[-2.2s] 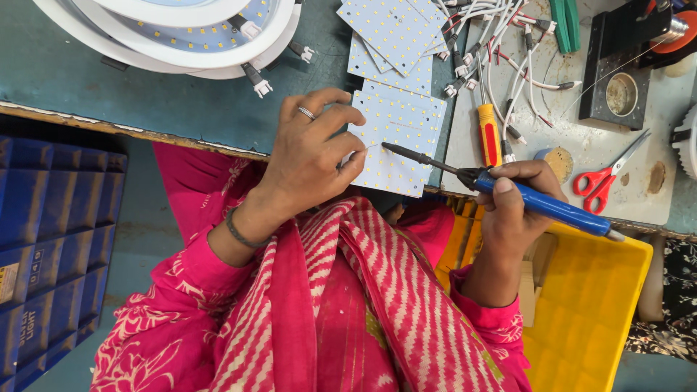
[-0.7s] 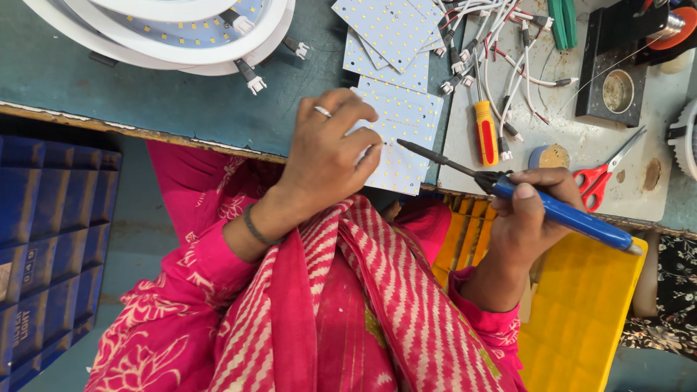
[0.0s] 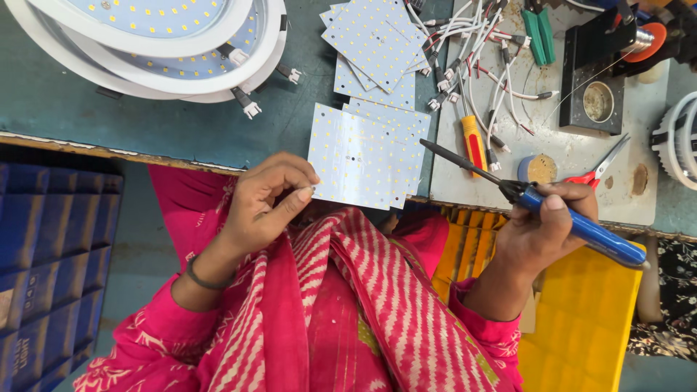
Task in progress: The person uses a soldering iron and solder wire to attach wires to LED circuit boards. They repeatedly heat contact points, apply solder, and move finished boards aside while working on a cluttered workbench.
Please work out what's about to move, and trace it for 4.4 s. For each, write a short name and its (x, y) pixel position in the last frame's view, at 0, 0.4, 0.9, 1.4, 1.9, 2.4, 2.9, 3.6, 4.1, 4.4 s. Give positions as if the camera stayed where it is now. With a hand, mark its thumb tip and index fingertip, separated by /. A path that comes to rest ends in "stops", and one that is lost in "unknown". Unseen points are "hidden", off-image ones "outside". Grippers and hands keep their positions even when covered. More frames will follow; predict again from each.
blue soldering iron: (531, 199) (546, 205) (517, 197) (486, 195) (474, 193) (491, 194) (492, 194) (484, 193) (482, 194) (512, 200)
square white LED board: (351, 157) (377, 43) (356, 22) stops
left hand: (308, 191)/(309, 192) (342, 42)/(339, 42) (370, 135)/(361, 134) (354, 158)/(348, 160) (359, 156)/(352, 158) (354, 150)/(350, 149) (373, 161)/(370, 157) (349, 140)/(356, 130) (344, 141)/(351, 129) (349, 182)/(351, 158)
right hand: (558, 200)/(552, 195) (578, 209)/(563, 202) (540, 196)/(534, 192) (500, 190)/(496, 189) (483, 184)/(481, 180) (505, 188)/(504, 184) (503, 188)/(500, 188) (493, 184)/(493, 182) (490, 187)/(487, 186) (529, 194)/(524, 191)

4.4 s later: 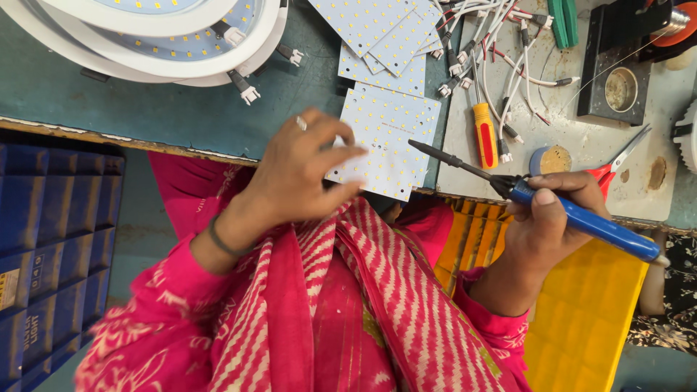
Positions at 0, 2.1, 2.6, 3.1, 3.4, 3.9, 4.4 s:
blue soldering iron: (529, 197) (616, 314) (598, 315) (606, 295) (602, 274) (557, 232) (586, 231)
right hand: (549, 192)/(543, 188) (645, 342)/(631, 323) (626, 337)/(618, 323) (626, 323)/(622, 304) (576, 283)/(595, 278) (514, 238)/(556, 245) (552, 249)/(586, 251)

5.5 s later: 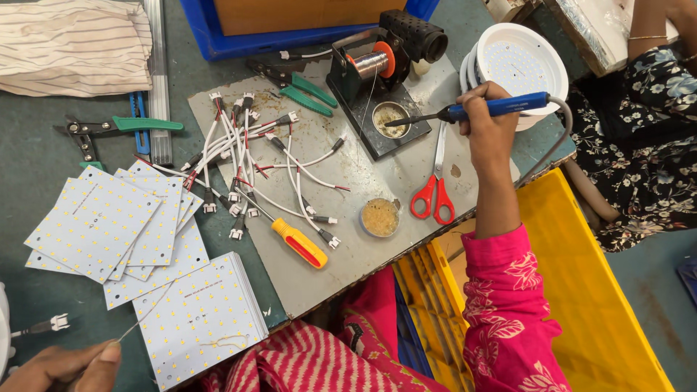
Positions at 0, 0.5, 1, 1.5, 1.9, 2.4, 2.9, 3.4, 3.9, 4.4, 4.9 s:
blue soldering iron: (466, 111) (464, 111) (451, 192) (404, 234) (340, 279) (328, 281) (327, 279) (330, 276) (314, 288) (332, 262) (379, 223)
thin piece of solder wire: (139, 321) (140, 322) (143, 341) (190, 381) (185, 384) (176, 385) (171, 386) (171, 386) (172, 384) (179, 384) (186, 373)
left hand: (109, 348)/(100, 353) (105, 356)/(99, 360) (113, 376)/(104, 373) outside outside outside outside outside outside outside outside
right hand: (469, 99)/(465, 104) (471, 96)/(466, 104) (473, 174)/(462, 196) (419, 214)/(417, 224) (342, 272)/(350, 265) (326, 271)/(334, 262) (325, 268)/(333, 258) (328, 267)/(339, 259) (308, 281)/(320, 269) (331, 244)/(335, 249) (390, 202)/(383, 226)

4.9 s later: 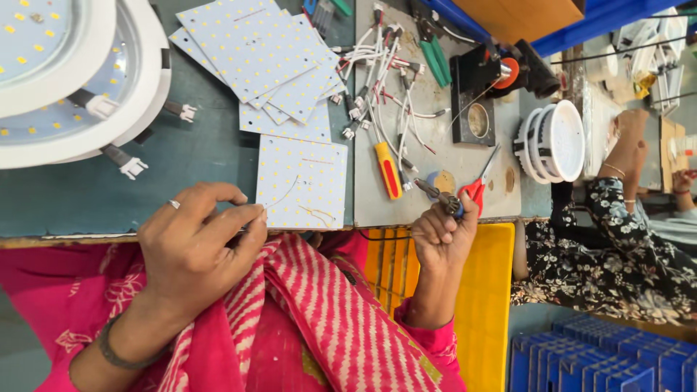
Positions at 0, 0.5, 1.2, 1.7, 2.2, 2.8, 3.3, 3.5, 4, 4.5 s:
blue soldering iron: (450, 204) (528, 221) (412, 278) (373, 236) (371, 229) (434, 298) (459, 256) (449, 210) (407, 191) (405, 188)
thin piece of solder wire: (281, 198) (285, 197) (302, 195) (299, 185) (294, 177) (258, 157) (278, 185) (287, 197) (285, 194) (281, 193)
left hand: (260, 216)/(251, 214) (261, 213)/(254, 211) (274, 213)/(277, 206) (274, 206)/(271, 199) (271, 194)/(268, 189) (222, 191)/(218, 178) (256, 206)/(251, 207) (270, 216)/(261, 215) (271, 209)/(259, 212) (272, 202)/(257, 206)
right hand: (469, 196)/(456, 208) (534, 228)/(531, 205) (399, 272)/(409, 272) (364, 231)/(374, 226) (362, 221)/(374, 212) (448, 304)/(444, 296) (486, 269)/(470, 245) (479, 230)/(460, 202) (420, 180)/(418, 184) (415, 175)/(412, 180)

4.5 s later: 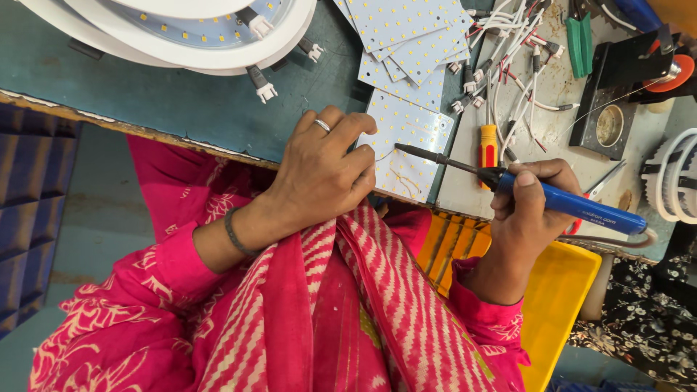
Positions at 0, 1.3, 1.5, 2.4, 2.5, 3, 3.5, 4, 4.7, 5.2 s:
blue soldering iron: (512, 184) (526, 199) (518, 195) (552, 209) (553, 212) (576, 232) (588, 231) (514, 200) (499, 193) (503, 189)
square white LED board: (404, 146) (404, 146) (404, 146) (407, 138) (407, 139) (408, 146) outside outside stops
thin piece of solder wire: (382, 158) (398, 156) (396, 158) hidden hidden hidden hidden (399, 129) (379, 154) (382, 153)
left hand: (370, 165)/(356, 165) (386, 164)/(375, 164) (386, 164)/(376, 164) (366, 189)/(370, 172) (351, 178)/(364, 164) (351, 185)/(352, 180) (427, 6)/(426, 10) (377, 146)/(379, 138) (363, 165)/(357, 163) (367, 163)/(359, 160)
right hand: (530, 172)/(523, 177) (547, 188)/(540, 192) (538, 185)/(534, 189) (585, 212)/(569, 210) (587, 216)/(567, 213) (613, 243)/(586, 235) (621, 246)/(600, 235) (541, 201)/(530, 200) (517, 186)/(509, 186) (518, 180)/(513, 181)

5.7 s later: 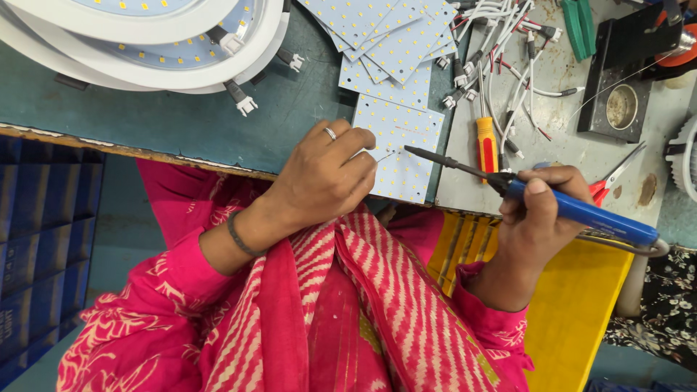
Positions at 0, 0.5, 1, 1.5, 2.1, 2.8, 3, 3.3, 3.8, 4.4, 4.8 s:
blue soldering iron: (521, 191) (516, 191) (536, 196) (556, 202) (510, 196) (554, 205) (558, 207) (555, 207) (582, 216) (504, 213) (493, 200)
square white LED board: (395, 149) (395, 149) (395, 149) (395, 149) (395, 149) (396, 143) (389, 145) (380, 149) (362, 154) (378, 17) (378, 17)
square white LED board: hidden hidden hidden hidden hidden hidden hidden hidden hidden (381, 166) (359, 127)
thin piece of solder wire: (384, 158) (388, 157) (371, 175) (354, 193) (354, 194) (358, 202) (326, 184) (337, 199) (345, 182) (357, 158) (354, 174)
left hand: (371, 168)/(362, 167) (375, 168)/(366, 168) (366, 174)/(360, 169) (336, 200)/(340, 183) (335, 201)/(334, 195) (336, 206)/(332, 201) (316, 189)/(316, 183) (314, 199)/(317, 191) (272, 153)/(277, 150) (340, 158)/(334, 154) (334, 176)/(326, 173)
right hand: (542, 180)/(536, 181) (530, 180)/(526, 182) (556, 189)/(545, 190) (585, 200)/(572, 198) (519, 185)/(518, 184) (583, 206)/(568, 201) (588, 208)/(575, 202) (590, 211)/(575, 205) (621, 222)/(596, 211) (536, 217)/(522, 208) (521, 201)/(511, 195)

